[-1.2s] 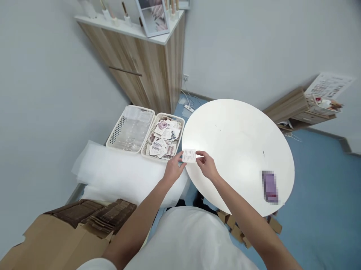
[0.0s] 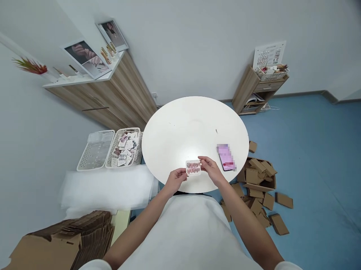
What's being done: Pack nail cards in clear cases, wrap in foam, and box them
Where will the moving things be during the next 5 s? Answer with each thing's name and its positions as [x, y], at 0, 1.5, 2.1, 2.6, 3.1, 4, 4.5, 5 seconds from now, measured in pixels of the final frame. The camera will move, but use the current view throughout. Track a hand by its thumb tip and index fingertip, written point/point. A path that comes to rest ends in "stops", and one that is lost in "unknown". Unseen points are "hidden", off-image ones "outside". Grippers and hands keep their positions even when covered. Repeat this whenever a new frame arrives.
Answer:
white card with pink press-on nails: [193, 167] [182, 175] [182, 177] [187, 178] [194, 171] [165, 163] [152, 154] [152, 151]
left hand: [188, 174]/[191, 172] [176, 183]/[177, 164] [176, 185]/[178, 165] [182, 186]/[184, 169] [190, 181]/[184, 161] [160, 171]/[159, 159] [150, 160]/[150, 152] [151, 158]/[149, 149]
right hand: [201, 162]/[198, 159] [187, 184]/[190, 167] [188, 186]/[190, 168] [193, 188]/[195, 170] [200, 178]/[199, 162] [173, 168]/[170, 156] [157, 157]/[156, 149] [156, 156]/[157, 146]

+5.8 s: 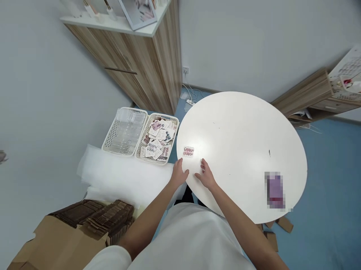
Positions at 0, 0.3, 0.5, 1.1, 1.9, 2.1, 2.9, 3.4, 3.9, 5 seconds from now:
clear hinged plastic case: hidden hidden hidden hidden hidden hidden [117, 149] [139, 157] [221, 195] [258, 218]
left hand: [188, 170]/[183, 159] [194, 194]/[193, 183] [202, 212]/[200, 195] [178, 218]/[170, 203] [103, 154]/[105, 144] [107, 153]/[109, 143] [109, 154]/[109, 147] [129, 156]/[130, 153] [218, 194]/[213, 185] [253, 214]/[249, 208]
right hand: [197, 174]/[203, 159] [212, 188]/[213, 175] [218, 195]/[215, 186] [191, 200]/[187, 191] [122, 156]/[120, 150] [123, 157]/[122, 151] [127, 155]/[125, 145] [147, 162]/[146, 152] [231, 209]/[229, 188] [264, 246]/[267, 213]

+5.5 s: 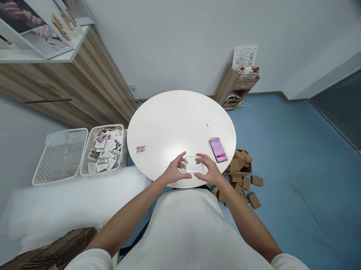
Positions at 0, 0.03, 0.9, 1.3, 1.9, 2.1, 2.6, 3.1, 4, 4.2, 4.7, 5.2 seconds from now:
clear hinged plastic case: [194, 164] [194, 164] [200, 154] [202, 151] [202, 151] [201, 153] [199, 158] [194, 159] [189, 164] stops
left hand: [190, 178]/[186, 154] [190, 177]/[187, 154] [202, 165]/[192, 146] [205, 160]/[197, 145] [199, 158]/[193, 145] [196, 158]/[194, 153] [195, 164]/[193, 160] [192, 166]/[190, 161] [184, 171]/[180, 163] [183, 169]/[181, 165] [187, 166]/[183, 161] [186, 169]/[182, 164]
right hand: [196, 175]/[195, 161] [196, 175]/[195, 161] [206, 163]/[202, 151] [207, 160]/[204, 148] [206, 158]/[203, 147] [206, 156]/[202, 147] [205, 144]/[198, 149] [206, 159]/[202, 156] [196, 168]/[196, 162] [196, 165]/[196, 160] [198, 163]/[196, 158] [196, 166]/[194, 161]

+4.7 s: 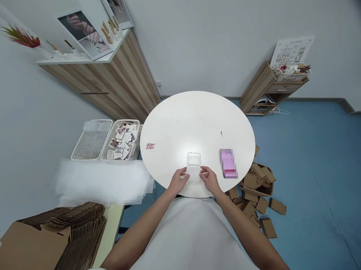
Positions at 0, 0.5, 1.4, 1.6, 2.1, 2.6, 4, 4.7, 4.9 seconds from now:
white card with pink press-on nails: [151, 146] [151, 146] [151, 146] [151, 146] [151, 146] [151, 147] [192, 177] [195, 172] [195, 172]
left hand: [188, 174]/[187, 168] [189, 176]/[187, 169] [186, 182]/[186, 171] [180, 184]/[180, 176] [147, 164]/[146, 156] [147, 152]/[148, 141] [185, 183]/[188, 169] [191, 178]/[192, 166] [190, 179]/[192, 167]
right hand: [201, 174]/[200, 168] [200, 175]/[200, 169] [202, 177]/[203, 169] [203, 177]/[204, 168] [172, 165]/[171, 155] [155, 151]/[156, 142] [196, 184]/[197, 169] [200, 178]/[199, 166] [199, 179]/[199, 167]

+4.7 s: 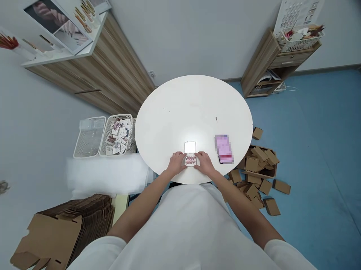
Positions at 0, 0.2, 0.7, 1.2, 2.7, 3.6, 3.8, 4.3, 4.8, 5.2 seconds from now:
white card with pink press-on nails: [191, 160] [190, 161] [190, 159] [191, 160] [198, 162] [194, 158] [196, 156] [195, 158] [187, 160] [172, 158]
clear hinged plastic case: [190, 156] [190, 156] [190, 156] [191, 157] [198, 159] [194, 157] [196, 154] [195, 158] [187, 159] [171, 157]
left hand: [186, 167]/[187, 156] [186, 167]/[187, 156] [185, 166]/[183, 154] [185, 164]/[186, 159] [191, 164]/[192, 159] [190, 161]/[189, 156] [191, 161]/[190, 158] [190, 163]/[189, 168] [182, 166]/[182, 171] [167, 163]/[169, 167]
right hand: [195, 167]/[195, 155] [195, 167]/[194, 155] [196, 166]/[195, 154] [198, 163]/[196, 155] [208, 153]/[206, 151] [203, 159]/[202, 154] [202, 160]/[202, 155] [201, 160]/[202, 154] [193, 167]/[190, 156] [176, 164]/[173, 152]

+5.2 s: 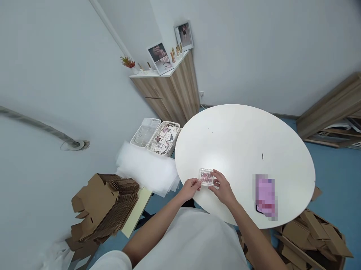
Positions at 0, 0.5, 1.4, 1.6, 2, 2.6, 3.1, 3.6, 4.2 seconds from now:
white card with pink press-on nails: [207, 178] [183, 157] [182, 149] stops
clear hinged plastic case: [207, 177] [183, 157] [182, 148] stops
white foam sheet: [148, 169] [148, 169] [148, 169] [148, 169] [148, 169] [148, 169] [148, 169] [145, 162] [133, 163]
left hand: [202, 181]/[202, 186] [179, 160]/[179, 155] [177, 153]/[178, 147] [178, 153]/[178, 146] [176, 164]/[175, 157] [160, 197]/[159, 191] [151, 184]/[149, 175] [151, 182]/[149, 174] [141, 175]/[138, 175]
right hand: [210, 186]/[210, 173] [183, 163]/[188, 154] [180, 155]/[187, 149] [180, 155]/[188, 148] [181, 167]/[187, 161] [171, 185]/[171, 180] [155, 173]/[157, 165] [154, 168]/[154, 169] [139, 166]/[141, 166]

